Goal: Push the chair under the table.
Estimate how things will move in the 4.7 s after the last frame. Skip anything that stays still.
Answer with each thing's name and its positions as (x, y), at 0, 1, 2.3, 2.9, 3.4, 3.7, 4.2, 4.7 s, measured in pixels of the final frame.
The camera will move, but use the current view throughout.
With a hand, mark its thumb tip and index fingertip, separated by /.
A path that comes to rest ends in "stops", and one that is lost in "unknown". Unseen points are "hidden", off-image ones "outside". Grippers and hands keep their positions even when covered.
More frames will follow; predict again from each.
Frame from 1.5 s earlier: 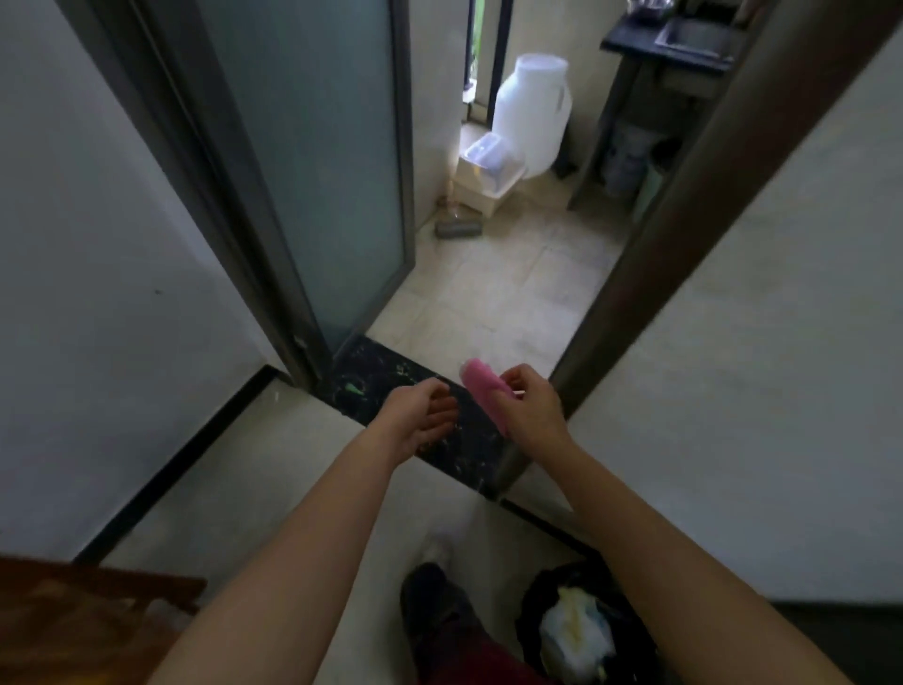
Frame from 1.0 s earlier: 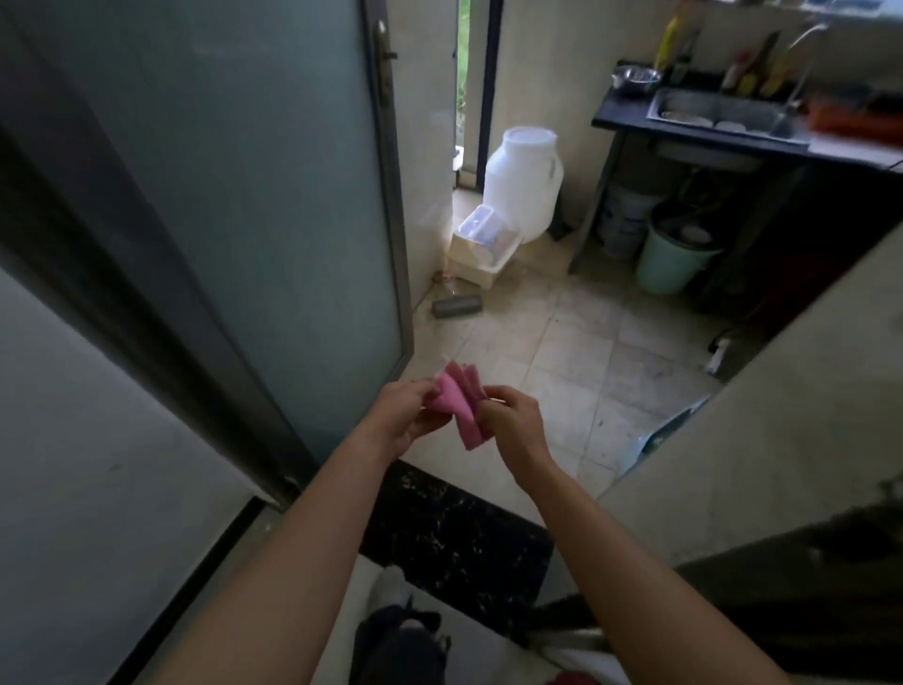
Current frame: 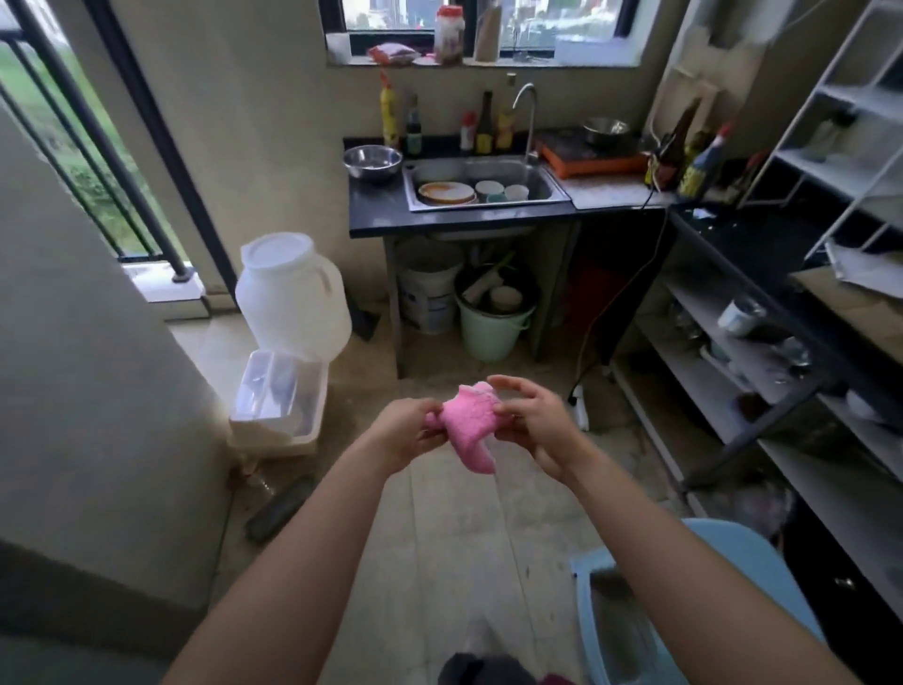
pink rag: (470, 422) (510, 132) (526, 88) (527, 77) hidden hidden hidden hidden
left hand: (443, 413)/(449, 416) (488, 148)/(491, 147) (511, 91)/(504, 101) (450, 133)/(448, 140) (338, 235)/(326, 250) (260, 347)/(244, 369) outside unknown
right hand: (494, 417)/(485, 388) (539, 136)/(537, 133) (538, 102)/(542, 106) (464, 138)/(465, 134) (354, 232)/(341, 232) (277, 329)/(249, 331) outside unknown

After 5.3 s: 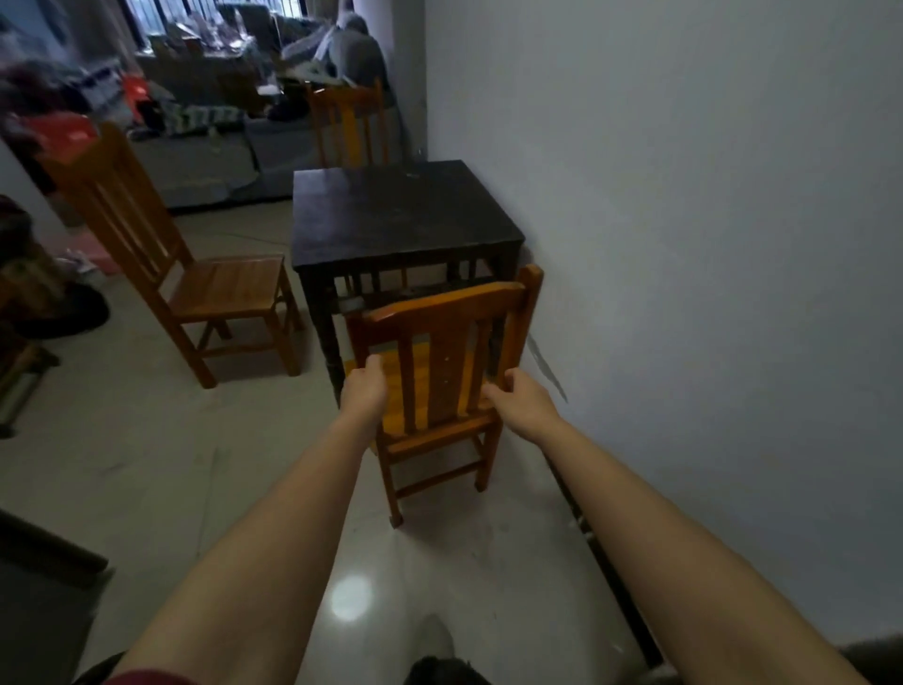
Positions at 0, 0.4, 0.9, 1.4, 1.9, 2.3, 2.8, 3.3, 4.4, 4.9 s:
wooden chair with a black-capped post: (437, 388) (428, 367) (417, 354) (420, 318) (434, 275) (438, 266) (429, 262) stops
left hand: (374, 352)/(383, 373) (369, 290)/(370, 308) (369, 298)/(368, 309) (370, 257)/(368, 282) (395, 221)/(392, 231) (398, 215)/(397, 223) (358, 203)/(364, 210) (196, 166)/(203, 176) (114, 134)/(95, 105) (113, 139)/(119, 150)
right hand: (482, 383)/(501, 376) (455, 271)/(474, 297) (441, 283)/(452, 282) (430, 246)/(441, 250) (445, 208)/(452, 214) (448, 200)/(457, 210) (398, 174)/(433, 169) (236, 164)/(264, 166) (150, 164)/(173, 177) (112, 171)/(131, 188)

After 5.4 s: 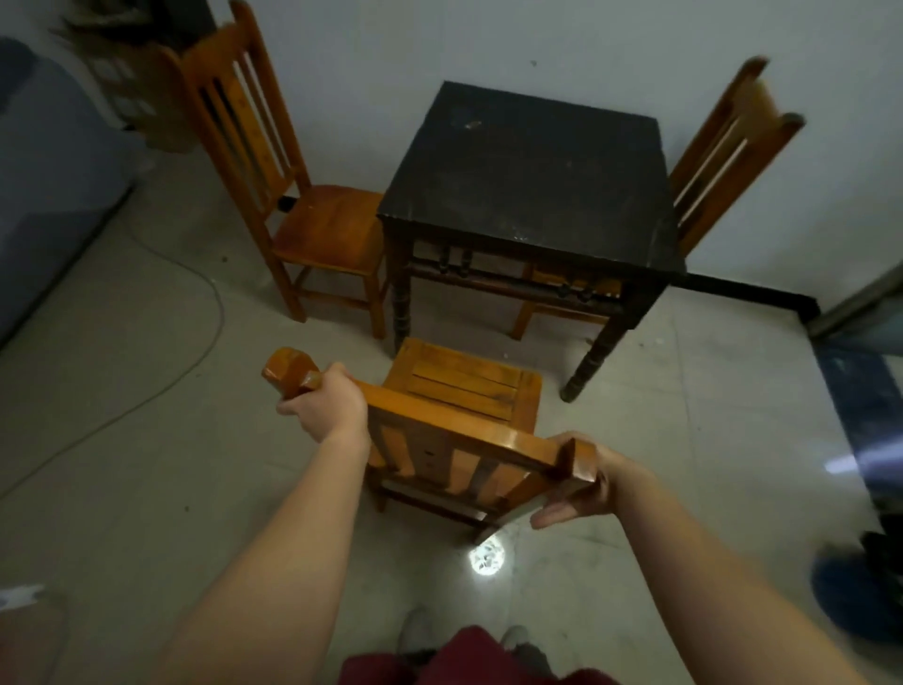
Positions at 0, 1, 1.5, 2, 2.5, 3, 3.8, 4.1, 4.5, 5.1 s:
wooden slat-back chair: (444, 449) (467, 365) (488, 329) (505, 323) (509, 318) (478, 315) stops
wooden slat-back chair: (289, 198) (289, 198) (289, 198) (289, 198) (289, 198) (289, 198) (289, 198) (291, 186) (306, 196) (315, 212)
left hand: (338, 372)/(295, 394) (402, 249)/(366, 273) (442, 197)/(405, 223) (459, 188)/(423, 213) (455, 189)/(418, 216) (374, 183)/(368, 186) (222, 47)/(227, 43) (223, 36)/(221, 21) (241, 36)/(233, 22) (236, 35)/(239, 30)
right hand: (537, 472)/(527, 480) (561, 315)/(544, 340) (580, 251)/(565, 277) (599, 235)/(584, 258) (606, 228)/(602, 238) (426, 156)/(431, 165) (271, 101)/(290, 119) (255, 91)/(267, 109) (245, 102)/(257, 123) (214, 123)/(209, 120)

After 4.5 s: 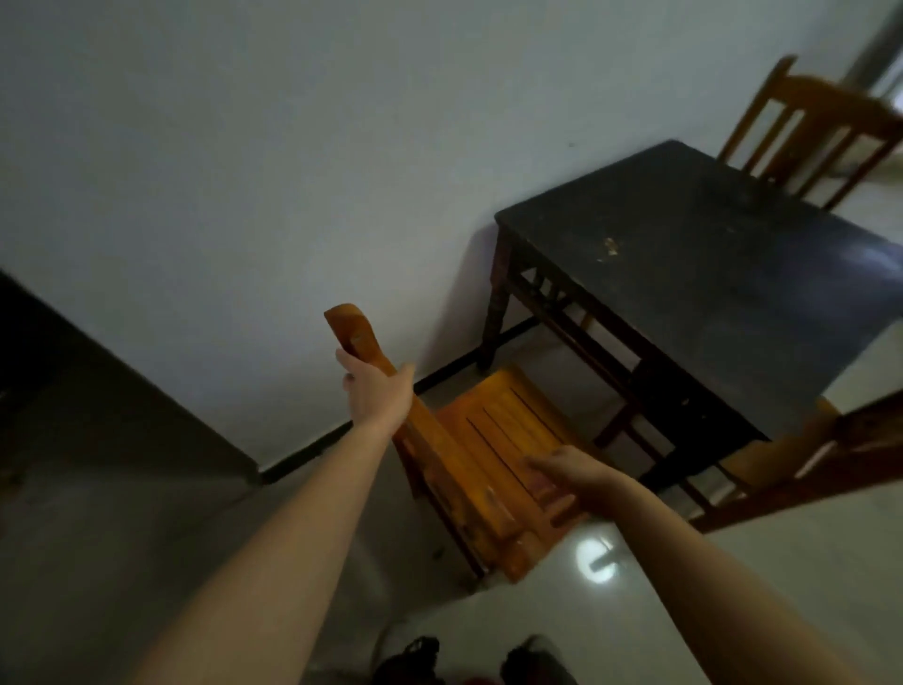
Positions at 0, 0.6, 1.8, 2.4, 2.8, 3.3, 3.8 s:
wooden slat-back chair: (459, 466) (479, 473) (492, 388) (518, 360) (535, 351) (531, 351) (540, 346)
left hand: (409, 366)/(337, 348) (397, 370)/(336, 350) (456, 272)/(408, 263) (511, 223)/(459, 220) (535, 210)/(482, 205) (527, 213)/(474, 210) (541, 206)/(485, 203)
right hand: (519, 462)/(529, 470) (512, 543)/(499, 546) (547, 390)/(541, 389) (587, 325)/(580, 338) (617, 297)/(603, 317) (614, 303)/(600, 328) (625, 297)/(610, 308)

